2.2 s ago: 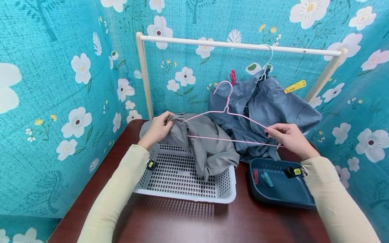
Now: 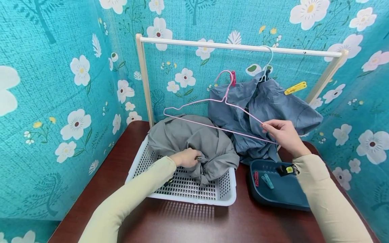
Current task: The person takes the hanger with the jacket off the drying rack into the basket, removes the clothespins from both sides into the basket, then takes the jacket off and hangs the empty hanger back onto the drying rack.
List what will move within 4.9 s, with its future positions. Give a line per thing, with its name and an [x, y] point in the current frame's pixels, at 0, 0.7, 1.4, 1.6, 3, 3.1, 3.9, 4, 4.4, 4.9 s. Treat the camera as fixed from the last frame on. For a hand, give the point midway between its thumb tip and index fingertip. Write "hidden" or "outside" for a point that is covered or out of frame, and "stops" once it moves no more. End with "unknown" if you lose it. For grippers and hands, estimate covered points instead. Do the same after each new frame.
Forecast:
pink wire hanger: [223, 108] [224, 108] [224, 109] [224, 107] [210, 77] [210, 76] [201, 76] [200, 78] [193, 82] [182, 81]
left hand: [200, 161] [193, 146] [149, 98] [151, 95] [153, 100] stops
right hand: [266, 125] [267, 126] [267, 126] [266, 125] [251, 99] [250, 99] [240, 97] [238, 98] [234, 100] [223, 101]

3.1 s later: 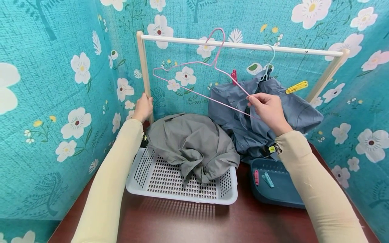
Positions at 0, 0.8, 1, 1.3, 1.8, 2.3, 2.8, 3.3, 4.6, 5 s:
pink wire hanger: [211, 75] [202, 75] [201, 76] [194, 81] [183, 80] [174, 80] [166, 79] stops
left hand: [154, 98] [154, 98] [154, 99] [154, 99] [154, 98] [154, 98] [154, 98] [154, 97] [158, 130] [163, 127]
right hand: [252, 98] [242, 96] [240, 97] [235, 99] [224, 100] [212, 99] [202, 99] [204, 105] [242, 147] [234, 154]

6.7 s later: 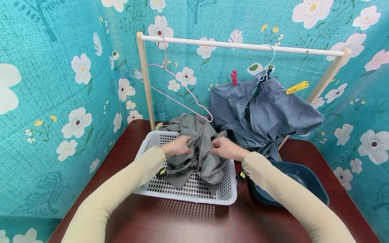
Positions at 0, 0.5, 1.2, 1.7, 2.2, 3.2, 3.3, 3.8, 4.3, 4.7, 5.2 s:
left hand: [195, 143] [188, 131] [182, 124] [190, 128] [193, 124] [197, 158] [196, 155] [180, 126] [192, 128] [194, 123] [197, 126]
right hand: [218, 150] [229, 140] [231, 135] [213, 130] [215, 128] [210, 153] [211, 149] [220, 129] [210, 129] [212, 126] [215, 128]

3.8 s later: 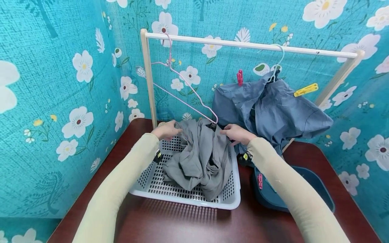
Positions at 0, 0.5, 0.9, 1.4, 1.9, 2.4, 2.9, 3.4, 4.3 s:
left hand: [183, 126] [195, 128] [197, 123] [201, 127] [200, 156] [190, 138] [179, 123] [187, 125] [198, 137]
right hand: [224, 130] [214, 130] [216, 127] [219, 129] [211, 159] [222, 138] [227, 131] [216, 129] [217, 141]

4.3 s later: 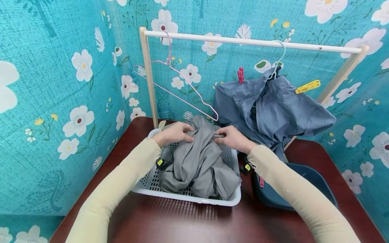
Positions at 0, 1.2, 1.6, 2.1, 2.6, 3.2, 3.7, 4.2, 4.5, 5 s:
gray jacket: [198, 159] [196, 161] [197, 162] [196, 162] [197, 164] [196, 164] [196, 165] [194, 165] stops
left hand: [198, 135] [182, 126] [191, 121] [199, 124] [188, 135] [184, 145] [191, 147] [192, 147] [193, 131] [193, 131]
right hand: [217, 139] [223, 134] [213, 129] [203, 137] [215, 145] [226, 175] [219, 155] [213, 152] [212, 152] [212, 146]

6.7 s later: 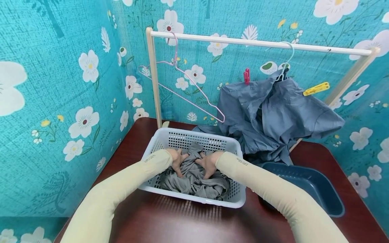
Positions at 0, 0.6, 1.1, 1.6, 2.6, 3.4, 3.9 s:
left hand: [189, 166] [188, 148] [172, 116] [159, 107] [163, 103] stops
right hand: [201, 170] [206, 160] [232, 143] [287, 112] [327, 108] [318, 114] [324, 108]

